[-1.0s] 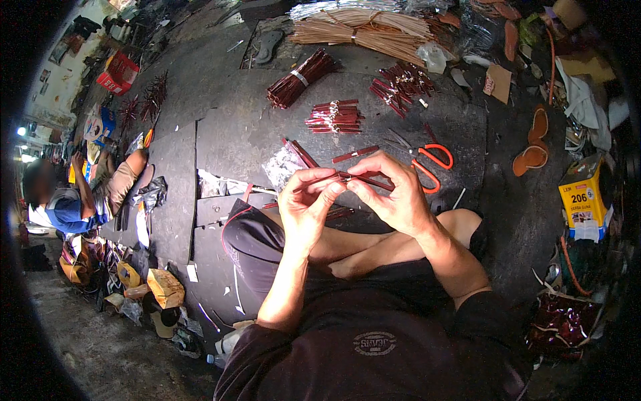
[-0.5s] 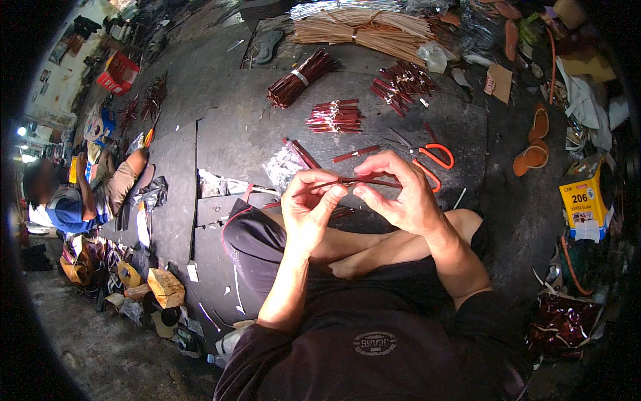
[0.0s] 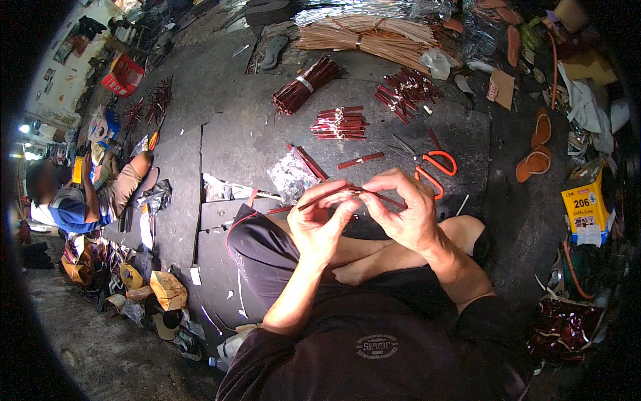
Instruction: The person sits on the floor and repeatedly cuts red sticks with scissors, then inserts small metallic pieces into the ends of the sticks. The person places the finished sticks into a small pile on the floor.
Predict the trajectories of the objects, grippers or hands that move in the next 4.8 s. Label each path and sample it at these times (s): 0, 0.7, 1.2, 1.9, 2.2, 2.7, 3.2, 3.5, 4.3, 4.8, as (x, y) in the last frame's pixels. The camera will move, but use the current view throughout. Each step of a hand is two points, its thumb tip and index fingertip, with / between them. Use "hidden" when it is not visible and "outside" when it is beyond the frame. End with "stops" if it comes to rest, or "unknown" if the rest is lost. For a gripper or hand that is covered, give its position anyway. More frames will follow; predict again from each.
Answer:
dark red strip with metal ornament: (354, 190) (351, 191) (353, 193) (354, 194) (339, 184) (342, 166) (330, 180) (349, 186) stops
left hand: (351, 201)/(339, 182) (345, 202)/(336, 186) (345, 201)/(338, 188) (353, 196)/(348, 189) (329, 183)/(329, 182) (307, 178)/(318, 171) (314, 178)/(319, 170) (341, 189)/(344, 180) (345, 192)/(347, 184) (349, 192)/(350, 185)
right hand: (365, 198)/(372, 187) (365, 197)/(364, 185) (366, 202)/(372, 190) (364, 201)/(366, 190) (375, 180)/(372, 178) (376, 167)/(364, 168) (363, 181)/(362, 171) (363, 191)/(360, 181) (362, 193)/(360, 191) (359, 186)/(358, 189)

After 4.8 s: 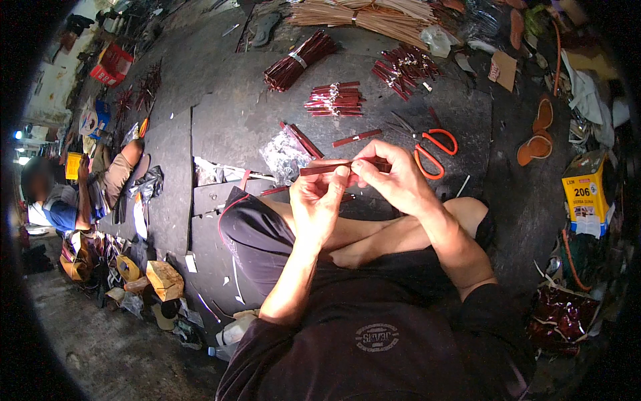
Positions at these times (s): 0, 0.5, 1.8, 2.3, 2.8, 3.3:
dark red strip with metal ornament: (349, 165) (351, 167) (326, 157) (340, 146) (334, 141) (328, 131)
left hand: (345, 171)/(346, 163) (347, 169)/(349, 164) (322, 155)/(318, 145) (296, 150)/(302, 139) (305, 155)/(311, 146) (296, 155)/(302, 149)
right hand: (357, 165)/(356, 167) (359, 177)/(360, 169) (341, 166)/(337, 152) (376, 144)/(369, 140) (363, 146)/(351, 144) (363, 142)/(352, 139)

